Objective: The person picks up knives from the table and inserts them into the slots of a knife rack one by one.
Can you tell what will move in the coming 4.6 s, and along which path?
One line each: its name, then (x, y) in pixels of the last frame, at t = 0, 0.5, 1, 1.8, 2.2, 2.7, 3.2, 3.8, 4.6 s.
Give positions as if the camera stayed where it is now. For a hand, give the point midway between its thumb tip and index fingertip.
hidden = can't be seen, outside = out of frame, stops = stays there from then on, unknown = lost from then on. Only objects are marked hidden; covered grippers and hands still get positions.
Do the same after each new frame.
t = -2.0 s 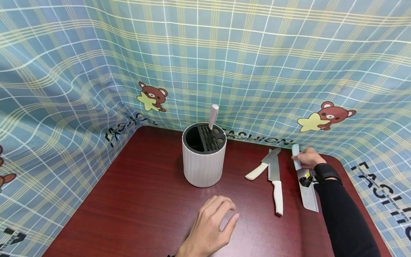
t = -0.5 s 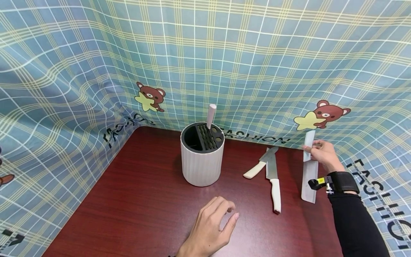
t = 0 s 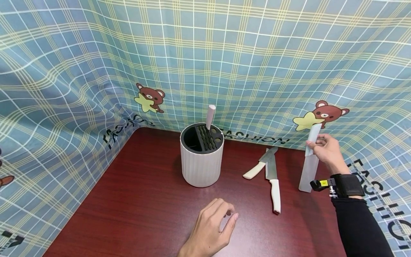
cleaver with pale blue handle: (311, 159) (310, 150) (308, 148) (292, 146) (283, 148) (272, 153) (257, 166) (245, 181) (234, 198)
left hand: (236, 217) (236, 217) (236, 218) (238, 215) (237, 215) (238, 214) (238, 211) (238, 203) (231, 203)
right hand: (313, 139) (314, 133) (314, 129) (298, 133) (287, 136) (275, 146) (260, 162) (243, 183) (229, 203)

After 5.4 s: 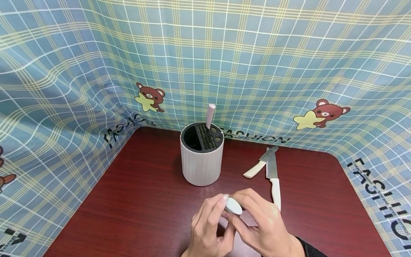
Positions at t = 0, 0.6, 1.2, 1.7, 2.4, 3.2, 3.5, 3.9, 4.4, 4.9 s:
cleaver with pale blue handle: (232, 206) (231, 207) (234, 206) (228, 201) (221, 193) (204, 174) (201, 172) (198, 163) (195, 142) (197, 125)
left hand: (229, 208) (227, 208) (230, 205) (226, 200) (218, 189) (207, 171) (203, 169) (200, 158) (196, 137) (197, 113)
right hand: (227, 210) (226, 212) (228, 211) (234, 211) (237, 209) (236, 211) stops

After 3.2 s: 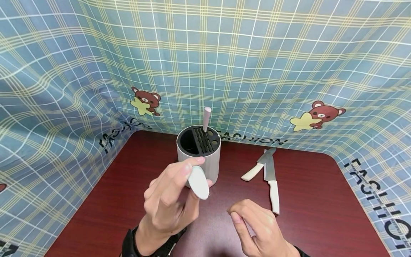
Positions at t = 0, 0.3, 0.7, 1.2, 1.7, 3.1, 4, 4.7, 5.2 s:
cleaver with pale blue handle: (198, 181) (195, 179) (192, 170) (189, 149) (190, 130) (191, 115) (194, 115) stops
left hand: (201, 178) (197, 176) (194, 164) (190, 143) (191, 118) (189, 100) (192, 102) (194, 103) (197, 107)
right hand: (233, 217) (233, 218) (232, 218) (231, 218) (231, 216) (233, 216) (231, 228) unknown

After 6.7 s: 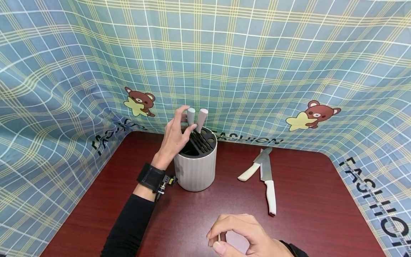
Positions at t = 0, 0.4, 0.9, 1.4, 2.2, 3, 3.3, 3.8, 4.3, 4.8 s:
left hand: (192, 117) (193, 118) (193, 120) (191, 124) (199, 144) (210, 179) (214, 186) (215, 190) (215, 192) (214, 195)
right hand: (214, 241) (213, 238) (212, 232) (213, 227) (218, 225) (227, 205) (231, 195) (239, 181) (244, 173) (245, 170)

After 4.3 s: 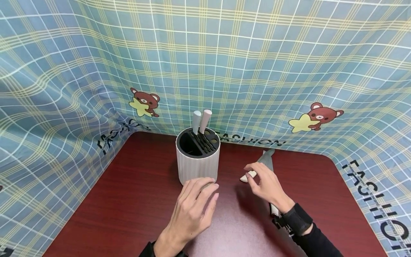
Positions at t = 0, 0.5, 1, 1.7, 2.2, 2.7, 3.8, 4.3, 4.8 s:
small knife with cream handle: (260, 163) (260, 163) (260, 163) (257, 165) (257, 164) (257, 164) (255, 160) (255, 156) (254, 153)
right hand: (247, 174) (247, 171) (249, 171) (251, 177) (251, 176) (251, 176) (248, 166) (250, 160) (254, 154)

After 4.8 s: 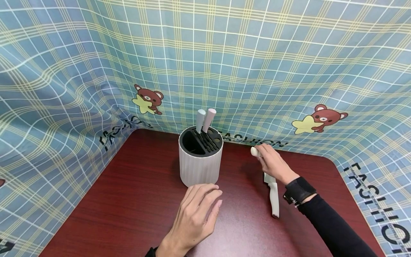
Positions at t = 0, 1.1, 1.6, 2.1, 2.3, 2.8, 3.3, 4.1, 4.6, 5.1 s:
small knife with cream handle: (259, 153) (267, 145) (268, 144) (267, 145) (267, 145) (267, 145) (265, 145) (261, 146) (258, 147) (254, 153)
right hand: (257, 154) (267, 143) (269, 143) (268, 143) (267, 142) (267, 140) (268, 139) (265, 139) (265, 140) (260, 150)

